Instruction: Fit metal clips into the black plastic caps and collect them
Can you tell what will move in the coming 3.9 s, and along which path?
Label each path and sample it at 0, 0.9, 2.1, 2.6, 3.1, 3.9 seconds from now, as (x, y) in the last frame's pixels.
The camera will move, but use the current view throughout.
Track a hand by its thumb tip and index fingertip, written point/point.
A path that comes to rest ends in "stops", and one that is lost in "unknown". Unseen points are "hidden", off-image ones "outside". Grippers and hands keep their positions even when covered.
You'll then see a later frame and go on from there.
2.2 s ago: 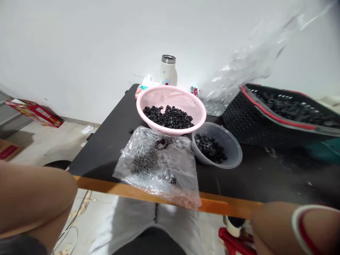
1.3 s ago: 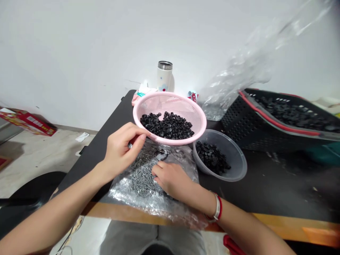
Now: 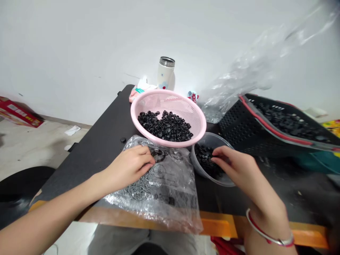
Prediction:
black plastic cap: hidden (166, 170) (164, 178) (166, 175) (169, 169) (175, 169)
left hand: (151, 162)/(154, 164) (153, 166)/(152, 169) (158, 177)/(166, 172) (160, 180)/(166, 167) (164, 140)/(166, 136) (174, 148)/(175, 143)
right hand: (212, 159)/(211, 159) (166, 172)/(163, 168) (161, 182)/(162, 176) (164, 181)/(164, 175) (168, 173)/(167, 168) (173, 173)/(174, 168)

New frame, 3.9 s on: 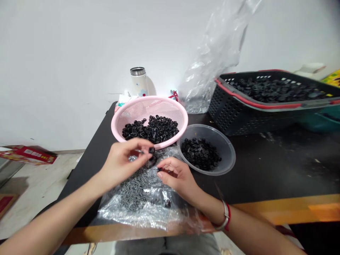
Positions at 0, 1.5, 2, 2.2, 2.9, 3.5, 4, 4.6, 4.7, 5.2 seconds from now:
black plastic cap: (159, 170) (155, 177) (155, 178) (155, 177) (153, 179) (150, 187) (150, 186) (151, 179) stops
black plastic socket ring: (152, 151) (152, 177) (152, 177) (152, 176) (152, 179) (149, 187) (148, 186) (150, 179) stops
left hand: (150, 151)/(152, 145) (151, 179)/(154, 174) (153, 179)/(156, 173) (153, 179)/(154, 173) (152, 183)/(157, 171) (148, 188)/(157, 177) (148, 184)/(153, 178) (150, 182)/(153, 174) stops
right hand: (157, 174)/(158, 170) (151, 180)/(155, 178) (151, 183)/(155, 178) (152, 180)/(158, 177) (153, 182)/(152, 186) (148, 188)/(147, 193) (150, 188)/(148, 192) (151, 175)/(149, 189) (151, 176)/(154, 190) (151, 179)/(160, 188)

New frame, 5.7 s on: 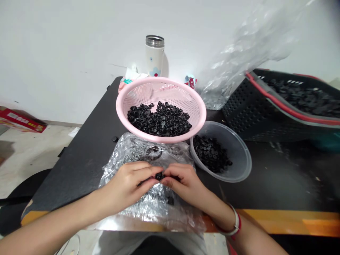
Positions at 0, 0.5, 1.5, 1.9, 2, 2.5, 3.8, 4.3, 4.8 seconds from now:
black plastic cap: (160, 176) (160, 176) (159, 183) (160, 184) (159, 185) (160, 184) (161, 175) (161, 176) (160, 181)
black plastic socket ring: (158, 176) (158, 176) (158, 183) (158, 184) (158, 185) (158, 184) (160, 175) (159, 176) (159, 181)
left hand: (156, 178)/(164, 171) (157, 177)/(164, 169) (161, 187)/(167, 177) (161, 187)/(168, 176) (161, 188)/(168, 176) (161, 188)/(167, 179) (155, 176)/(166, 168) (157, 177)/(165, 168) (158, 181)/(165, 173)
right hand: (158, 179)/(165, 187) (160, 178)/(165, 186) (157, 188)/(164, 186) (156, 187)/(160, 192) (156, 188)/(160, 194) (156, 186)/(160, 193) (163, 174)/(165, 184) (161, 180)/(162, 185) (160, 186)/(162, 190)

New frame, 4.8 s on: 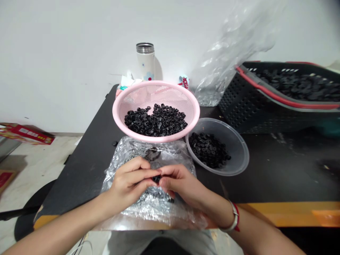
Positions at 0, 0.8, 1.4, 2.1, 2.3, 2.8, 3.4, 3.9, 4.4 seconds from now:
black plastic cap: (157, 179) (157, 176) (164, 170) (170, 165) (170, 165) (170, 165) (170, 165) hidden hidden
black plastic socket ring: (156, 179) (156, 177) (163, 171) (170, 165) (170, 165) (170, 165) (170, 165) hidden hidden
black plastic cap: hidden hidden hidden hidden hidden hidden (202, 141) (164, 166) (158, 170)
left hand: (155, 179)/(161, 171) (156, 177)/(166, 169) (146, 158)/(151, 156) (146, 162)/(146, 166) (146, 160)/(147, 164) (147, 161)/(155, 158) (148, 162)/(153, 163) (148, 166)/(153, 165) (150, 169)/(157, 163)
right hand: (156, 183)/(159, 188) (155, 177)/(154, 183) (181, 161)/(167, 152) (203, 150)/(199, 140) (205, 153)/(200, 151) (206, 156)/(203, 157) (200, 144)/(197, 139) (164, 166)/(160, 161) (159, 172)/(158, 167)

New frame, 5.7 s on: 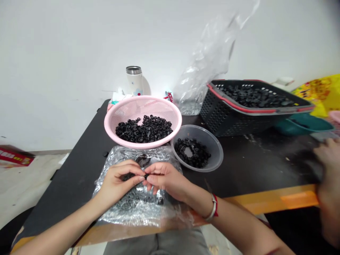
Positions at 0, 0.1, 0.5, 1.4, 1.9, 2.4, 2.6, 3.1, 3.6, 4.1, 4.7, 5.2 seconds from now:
black plastic cap: (146, 176) (146, 175) (146, 178) (153, 172) (151, 175) (152, 168) (150, 170) (148, 173) (148, 174) (149, 173) (148, 177) (148, 178)
black plastic socket ring: hidden hidden hidden hidden hidden (142, 163) (140, 166) (143, 173) (145, 175) (146, 173) (145, 176) (144, 176)
left hand: (142, 174)/(144, 177) (142, 174)/(145, 175) (141, 177)/(148, 178) (147, 131)/(153, 132) (146, 127)/(151, 126) (142, 167)/(147, 157) (141, 170)/(145, 159) (144, 179)/(145, 169) (145, 180)/(147, 172) (146, 176)/(151, 169) (149, 179)/(151, 174) (146, 179)/(149, 175)
right hand: (146, 179)/(145, 174) (146, 178)/(145, 173) (145, 181)/(143, 176) (155, 174)/(151, 169) (154, 176)/(150, 171) (150, 171)/(151, 166) (148, 173)/(150, 166) (145, 180)/(150, 172) (145, 178)/(150, 173) (145, 177)/(152, 173) (145, 180)/(149, 177) (145, 181)/(150, 177)

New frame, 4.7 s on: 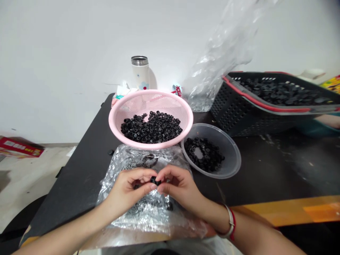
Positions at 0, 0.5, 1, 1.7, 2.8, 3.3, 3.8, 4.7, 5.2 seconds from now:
black plastic cap: (158, 183) (157, 184) (156, 188) (155, 189) (155, 196) (155, 199) (155, 191) (156, 203) (155, 199)
black plastic socket ring: (153, 180) (153, 181) (153, 187) (153, 189) (153, 196) (153, 199) (153, 191) (152, 203) (152, 199)
left hand: (158, 184)/(159, 178) (155, 184)/(158, 179) (156, 190)/(159, 181) (155, 193)/(163, 181) (155, 198)/(163, 188) (155, 199)/(160, 190) (155, 193)/(159, 184) (152, 205)/(160, 191) (152, 201)/(159, 188)
right hand: (154, 187)/(158, 183) (154, 189)/(159, 182) (154, 194)/(154, 194) (155, 195)/(156, 198) (153, 202)/(154, 204) (153, 201)/(153, 203) (159, 191)/(147, 193) (157, 208)/(153, 210) (158, 200)/(156, 207)

